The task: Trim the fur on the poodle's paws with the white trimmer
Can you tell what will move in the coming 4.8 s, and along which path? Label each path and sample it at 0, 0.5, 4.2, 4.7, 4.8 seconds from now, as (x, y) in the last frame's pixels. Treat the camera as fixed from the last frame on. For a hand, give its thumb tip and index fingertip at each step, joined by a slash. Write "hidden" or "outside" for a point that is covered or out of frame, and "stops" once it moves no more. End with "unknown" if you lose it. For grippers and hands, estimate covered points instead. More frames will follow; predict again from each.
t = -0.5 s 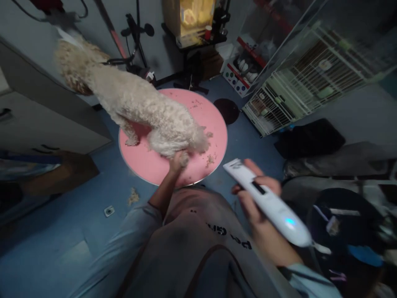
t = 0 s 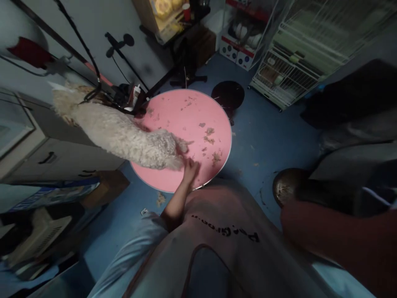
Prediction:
white electric trimmer: hidden (351, 114) (161, 152) (154, 149) (160, 152)
cream poodle: (129, 131) (136, 134) hidden hidden (160, 108)

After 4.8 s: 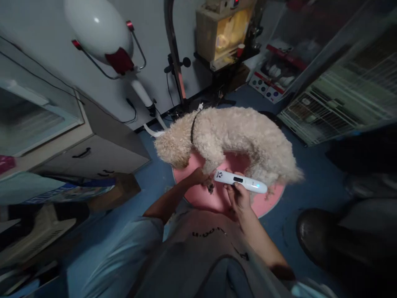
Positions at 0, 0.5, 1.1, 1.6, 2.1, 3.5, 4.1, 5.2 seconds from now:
white electric trimmer: (241, 181) (268, 207) (244, 228) (240, 231) (243, 226) (238, 181) (258, 194) (258, 184)
cream poodle: (234, 132) (237, 129) (242, 132) (242, 138) (241, 132) (242, 121) stops
left hand: (213, 177)/(207, 178) (227, 194)/(225, 195) (224, 195)/(222, 194) (223, 195)/(220, 194) (224, 185)/(224, 183) (224, 182)/(221, 183) (227, 181)/(228, 181) (226, 180)/(223, 178)
right hand: (232, 183)/(236, 175) (262, 204)/(259, 198) (228, 222)/(236, 213) (224, 226)/(230, 216) (235, 230)/(237, 216) (232, 189)/(237, 183) (249, 192)/(257, 189) (244, 181)/(249, 187)

